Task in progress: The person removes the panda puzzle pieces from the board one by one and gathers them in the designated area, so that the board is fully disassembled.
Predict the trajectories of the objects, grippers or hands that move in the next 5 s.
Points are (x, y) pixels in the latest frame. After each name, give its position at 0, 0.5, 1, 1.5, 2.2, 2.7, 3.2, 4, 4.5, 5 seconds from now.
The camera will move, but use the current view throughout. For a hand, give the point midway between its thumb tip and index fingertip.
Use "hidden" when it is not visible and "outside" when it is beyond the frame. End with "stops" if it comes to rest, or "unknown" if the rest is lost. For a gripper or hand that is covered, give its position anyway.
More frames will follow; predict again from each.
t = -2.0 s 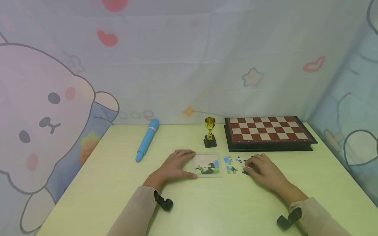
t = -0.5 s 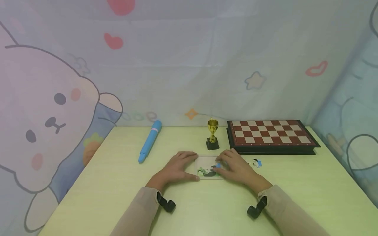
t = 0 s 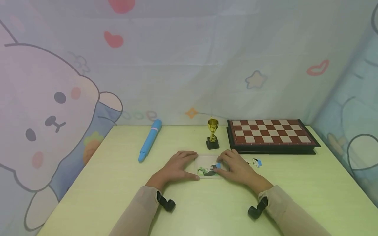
blue and black puzzle piece: (217, 166) (217, 165) (217, 164) (219, 164) (221, 164) (244, 164) (264, 167) (261, 170) stops
right hand: (213, 164) (214, 163) (214, 162) (213, 163) (215, 163) (237, 163) (256, 165) (255, 166) (255, 167) (254, 163)

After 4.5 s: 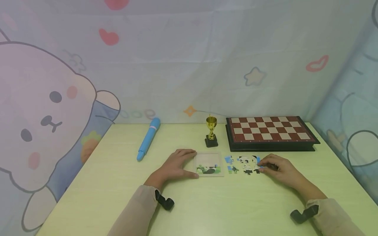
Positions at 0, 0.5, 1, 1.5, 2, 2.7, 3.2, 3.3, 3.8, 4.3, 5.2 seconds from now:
green leafy corner puzzle piece: (200, 169) (200, 169) (200, 169) (200, 169) (200, 170) (200, 169) (200, 168) (200, 168) (201, 167) (203, 168) (235, 176)
right hand: (254, 164) (253, 161) (225, 163) (197, 163) (198, 164) (197, 163) (195, 165) (195, 165) (196, 164) (198, 167) (230, 173)

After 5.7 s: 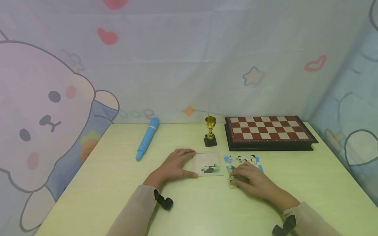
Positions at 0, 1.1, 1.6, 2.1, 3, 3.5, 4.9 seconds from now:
right hand: (227, 175) (228, 177) (225, 173) (204, 165) (201, 168) stops

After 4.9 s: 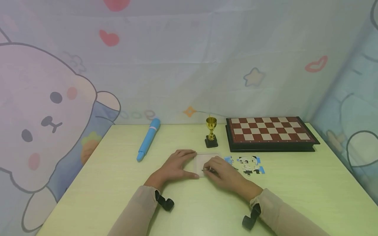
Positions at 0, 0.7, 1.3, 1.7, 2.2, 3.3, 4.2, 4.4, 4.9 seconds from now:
black and green puzzle piece: (209, 170) (233, 171) (251, 182) (250, 182) (250, 183) (250, 184) hidden hidden hidden
right hand: (202, 168) (226, 169) (244, 178) (244, 178) (243, 178) (242, 177) (225, 172) (209, 171) (209, 159)

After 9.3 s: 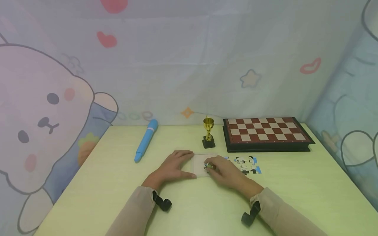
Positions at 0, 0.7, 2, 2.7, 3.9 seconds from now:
green and white corner puzzle piece: (209, 167) (208, 166) (267, 178) (264, 182) (262, 183)
right hand: (203, 164) (203, 163) (258, 171) (256, 176) (255, 176)

